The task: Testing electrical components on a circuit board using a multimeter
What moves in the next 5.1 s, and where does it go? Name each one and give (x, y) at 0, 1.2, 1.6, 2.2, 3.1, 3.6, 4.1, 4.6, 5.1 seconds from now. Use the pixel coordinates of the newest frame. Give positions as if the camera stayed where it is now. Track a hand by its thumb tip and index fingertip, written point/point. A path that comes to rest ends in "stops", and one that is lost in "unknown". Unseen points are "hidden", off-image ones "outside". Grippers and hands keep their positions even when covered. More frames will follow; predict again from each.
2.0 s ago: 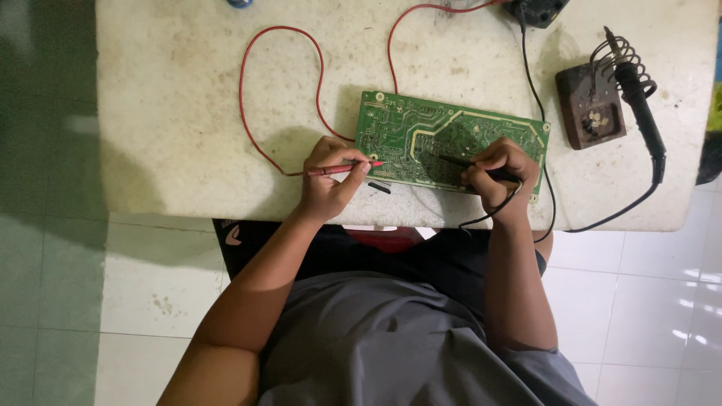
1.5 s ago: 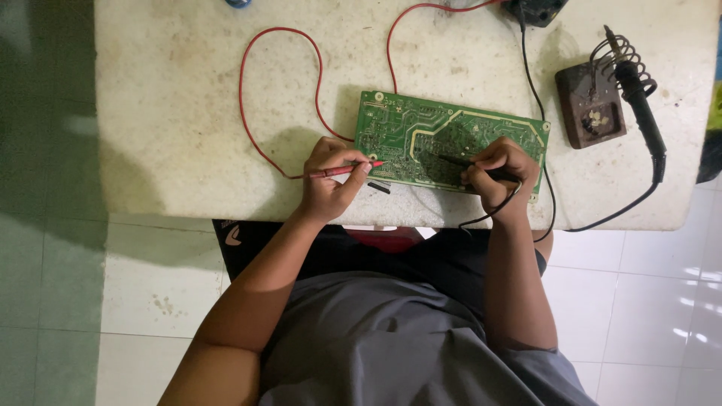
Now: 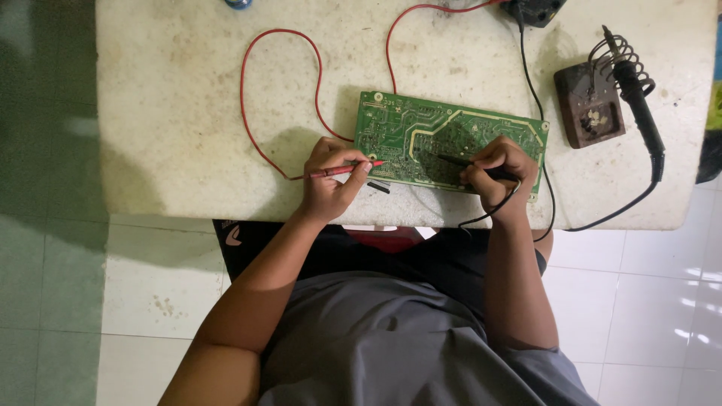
black multimeter probe: (474, 166) (441, 179) (442, 179) (442, 178) (441, 179) (447, 178) (429, 190) stops
right hand: (468, 167)/(480, 171) (431, 179)/(443, 186) (432, 178)/(444, 185) (434, 177)/(446, 185) (433, 176)/(446, 183) (437, 176)/(450, 183) (418, 188)/(428, 198) stops

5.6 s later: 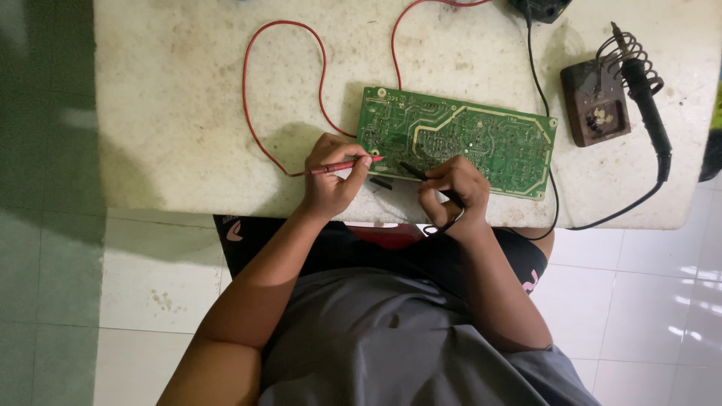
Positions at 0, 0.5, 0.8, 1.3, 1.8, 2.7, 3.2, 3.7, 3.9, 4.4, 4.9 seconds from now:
black multimeter probe: (433, 183) (433, 182) (433, 182) (432, 183) (432, 183) (431, 183) (431, 183) (430, 183) (431, 183) (438, 190) (440, 204)
right hand: (421, 181)/(431, 192) (423, 180)/(432, 193) (423, 180)/(431, 193) (422, 180)/(430, 193) (420, 180)/(428, 194) (420, 180)/(430, 193) (422, 179)/(429, 193) (419, 180)/(429, 193) (418, 180)/(429, 193) (426, 187)/(432, 198) (433, 195)/(436, 211)

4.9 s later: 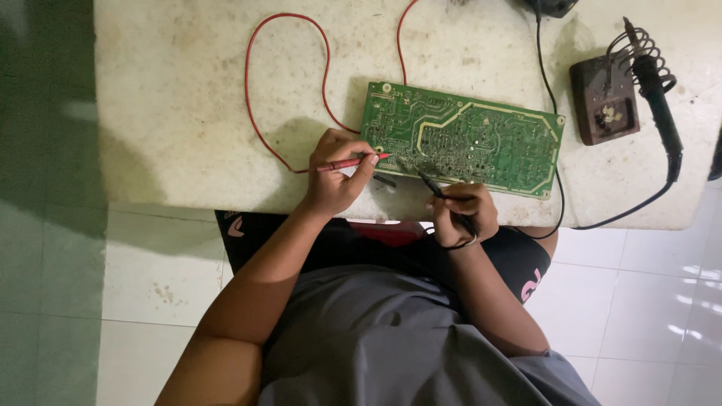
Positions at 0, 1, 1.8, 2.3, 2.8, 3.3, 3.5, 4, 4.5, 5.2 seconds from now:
red multimeter probe: (351, 162) (349, 165) (349, 164) (349, 164) (348, 165) (348, 165) (347, 164) (348, 164) (353, 167) (403, 157)
black multimeter probe: (444, 201) (432, 197) (429, 196) (429, 196) (426, 194) (426, 194) (426, 193) (442, 200) (521, 158) (491, 169)
left hand: (376, 155)/(373, 154) (375, 157)/(372, 155) (374, 157)/(371, 156) (374, 156)/(370, 156) (373, 158)/(370, 157) (371, 158)/(369, 156) (370, 157)/(369, 157) (371, 157)/(368, 157) (373, 159)/(371, 157) (424, 156)/(424, 148)
right hand: (437, 191)/(440, 208) (424, 194)/(432, 205) (419, 191)/(428, 204) (421, 192)/(427, 204) (417, 193)/(427, 203) (420, 190)/(426, 204) (418, 192)/(425, 205) (433, 195)/(443, 208) (523, 158)/(530, 164) (478, 166)/(492, 173)

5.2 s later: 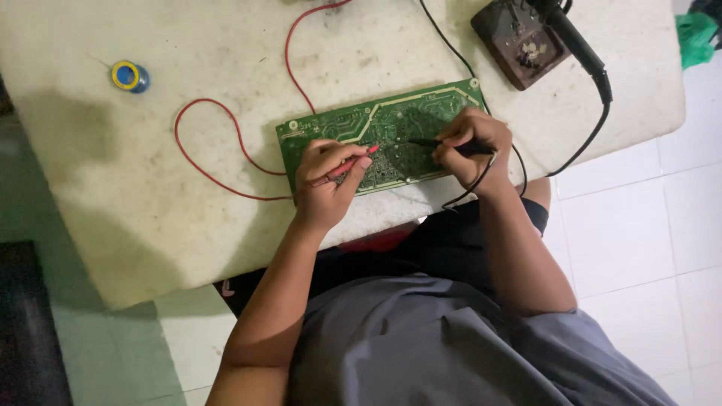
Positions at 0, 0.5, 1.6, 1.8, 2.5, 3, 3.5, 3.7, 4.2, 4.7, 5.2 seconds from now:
red multimeter probe: (344, 167) (342, 168) (344, 168) (343, 167) (344, 168) (344, 168) (345, 169) (345, 171) (346, 170) (313, 173) (315, 177)
black multimeter probe: (448, 144) (444, 154) (441, 158) (442, 159) (442, 159) (444, 158) (437, 143) (423, 145) stops
left hand: (366, 159)/(361, 151) (364, 160)/(360, 153) (366, 159)/(362, 152) (366, 158)/(362, 151) (366, 159)/(362, 152) (365, 158)/(361, 151) (367, 162)/(363, 153) (366, 162)/(362, 155) (367, 160)/(362, 153) (332, 160)/(328, 156) (334, 163)/(330, 160)
right hand: (434, 145)/(450, 148) (432, 152)/(444, 159) (429, 157)/(441, 165) (431, 157)/(443, 165) (430, 158)/(442, 165) (431, 156)/(443, 163) (426, 143)/(440, 147) (411, 144)/(423, 149) stops

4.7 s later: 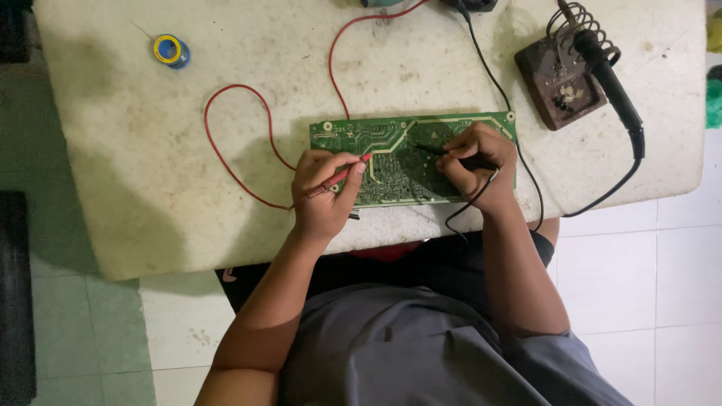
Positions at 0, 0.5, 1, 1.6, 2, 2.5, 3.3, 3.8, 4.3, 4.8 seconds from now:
red multimeter probe: (341, 176) (341, 179) (342, 177) (341, 177) (341, 177) (342, 179) (342, 175) (334, 143) stops
black multimeter probe: (455, 156) (455, 155) (456, 155) (456, 156) (456, 156) (457, 157) (456, 132) (452, 146) stops
left hand: (360, 164)/(356, 160) (361, 167)/(358, 164) (362, 165)/(358, 161) (361, 165)/(358, 160) (361, 165)/(359, 161) (364, 167)/(361, 161) (364, 164)/(361, 158) (358, 134)/(353, 129) (358, 135)/(355, 134) (360, 135)/(357, 134)
right hand: (443, 154)/(454, 162) (444, 154)/(456, 162) (444, 155)/(456, 163) (442, 154)/(456, 160) (441, 155)/(456, 161) (443, 156)/(457, 163) (441, 132)/(460, 136) (441, 145)/(456, 151) (437, 144)/(450, 150) (438, 143)/(449, 150)

